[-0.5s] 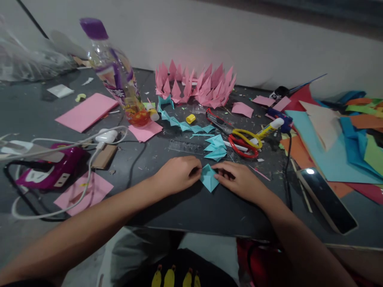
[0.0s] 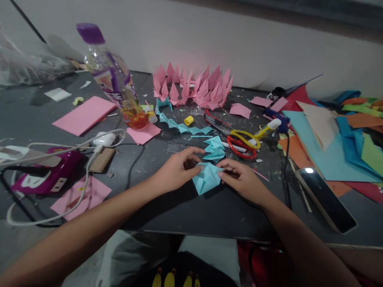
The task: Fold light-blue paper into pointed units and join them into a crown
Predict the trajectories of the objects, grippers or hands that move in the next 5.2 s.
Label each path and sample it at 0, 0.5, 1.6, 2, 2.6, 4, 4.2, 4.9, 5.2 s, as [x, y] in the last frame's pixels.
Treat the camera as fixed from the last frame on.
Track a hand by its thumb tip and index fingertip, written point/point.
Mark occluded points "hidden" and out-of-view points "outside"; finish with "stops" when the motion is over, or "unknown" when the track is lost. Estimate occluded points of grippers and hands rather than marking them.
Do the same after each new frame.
light-blue folded paper: [207, 178] [210, 186] [208, 191] [209, 192] [210, 194] [210, 190] [211, 191] [206, 173] [208, 173]
left hand: [201, 168]/[205, 155] [199, 178]/[201, 179] [199, 180]/[196, 182] [199, 182]/[199, 181] [200, 184]/[202, 181] [199, 185]/[194, 183] [200, 185]/[196, 181] [192, 178]/[195, 180] unknown
right hand: [218, 173]/[215, 171] [209, 174]/[205, 176] [214, 183]/[206, 182] [215, 184]/[209, 185] [215, 185]/[211, 187] [216, 183]/[215, 184] [216, 183]/[214, 183] [221, 180]/[213, 181] [209, 193]/[207, 181]

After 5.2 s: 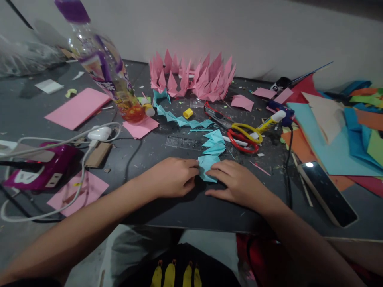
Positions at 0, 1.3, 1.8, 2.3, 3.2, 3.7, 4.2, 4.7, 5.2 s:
right hand: [209, 188]/[206, 176] [213, 171]/[216, 175] [214, 171]/[216, 175] [214, 171]/[216, 175] [217, 174]/[219, 172] [211, 172]/[216, 169] [213, 162]/[211, 156] [212, 164]/[208, 158] [210, 171]/[206, 165]

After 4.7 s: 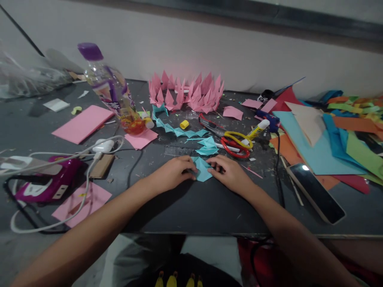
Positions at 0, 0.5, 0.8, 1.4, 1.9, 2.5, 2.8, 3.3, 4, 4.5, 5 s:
left hand: [194, 176]/[198, 175] [190, 172]/[196, 173] [187, 172]/[193, 168] [205, 181]/[203, 180] [196, 184]/[200, 183] [199, 197]/[200, 192] [204, 200]/[209, 190] [207, 203]/[207, 189] [209, 205]/[208, 189] [209, 207]/[207, 190] [213, 210]/[209, 187]
right hand: [208, 170]/[205, 164] [207, 176]/[203, 171] [210, 174]/[212, 174] [209, 176]/[205, 175] [213, 176]/[202, 173] [215, 182]/[209, 185] [215, 178]/[214, 182] [212, 176]/[215, 178] stops

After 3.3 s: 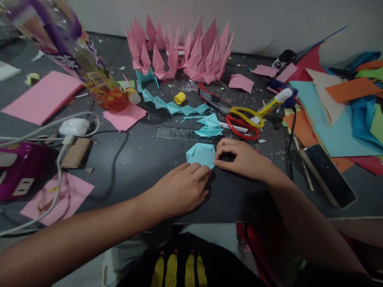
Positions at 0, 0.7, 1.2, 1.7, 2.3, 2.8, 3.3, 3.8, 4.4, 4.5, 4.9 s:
light-blue folded paper: [201, 155] [201, 155] [201, 155] [201, 153] [203, 156] [201, 152] [198, 151] [201, 184] [208, 181] stops
left hand: [207, 192]/[208, 176] [210, 194]/[209, 176] [210, 196]/[208, 177] [214, 199]/[210, 173] [199, 189]/[200, 181] [198, 171]/[198, 173] [200, 170]/[196, 174] [202, 164]/[207, 163] [197, 164]/[202, 164] [197, 165]/[202, 165] [196, 168]/[200, 169]
right hand: [214, 162]/[217, 164] [213, 162]/[218, 164] [214, 161]/[217, 163] [214, 162]/[217, 163] [218, 160]/[217, 162] [215, 169]/[206, 171] [207, 172]/[203, 168] [212, 181]/[208, 177] [209, 163]/[201, 160] [211, 165]/[203, 166] [215, 171]/[208, 173]

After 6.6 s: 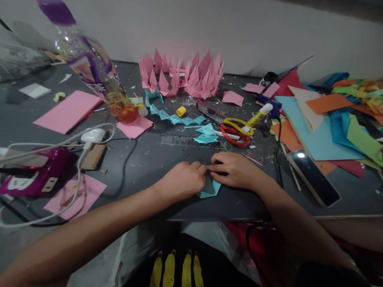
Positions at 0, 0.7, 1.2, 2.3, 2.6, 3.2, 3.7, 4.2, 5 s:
light-blue folded paper: [209, 186] [207, 182] [207, 182] [205, 175] [202, 175] [203, 174] [203, 175] [202, 160] [207, 157]
left hand: [199, 178]/[196, 180] [191, 176]/[201, 173] [193, 174]/[199, 169] [199, 169]/[194, 171] [194, 169]/[199, 164] [198, 169]/[198, 162] [197, 170]/[196, 168] [196, 177]/[199, 173] [197, 170]/[197, 167]
right hand: [210, 173]/[205, 171] [216, 170]/[213, 171] [209, 171]/[205, 170] [205, 168]/[202, 164] [208, 170]/[203, 166] [210, 171]/[204, 168] [219, 174]/[212, 173] [214, 179]/[207, 176] [220, 158]/[209, 159]

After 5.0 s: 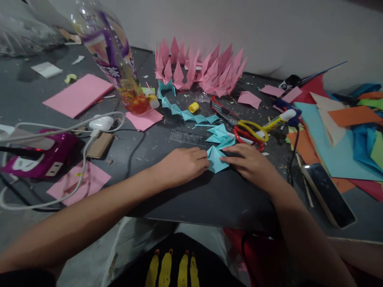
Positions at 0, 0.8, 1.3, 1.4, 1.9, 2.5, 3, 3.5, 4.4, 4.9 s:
left hand: [205, 171]/[205, 169] [209, 170]/[209, 170] [207, 183]/[210, 179] [207, 185]/[210, 179] [207, 189]/[211, 179] [211, 191]/[213, 179] [213, 193]/[214, 180] [211, 188]/[208, 182] [207, 166]/[204, 156] [205, 162]/[207, 163]
right hand: [231, 162]/[218, 162] [223, 166]/[218, 170] [219, 170]/[214, 170] [220, 174]/[214, 173] [222, 181]/[215, 177] [226, 173]/[220, 172] [228, 169]/[222, 170] [225, 168]/[219, 168] [215, 162]/[217, 159] [220, 162]/[215, 161]

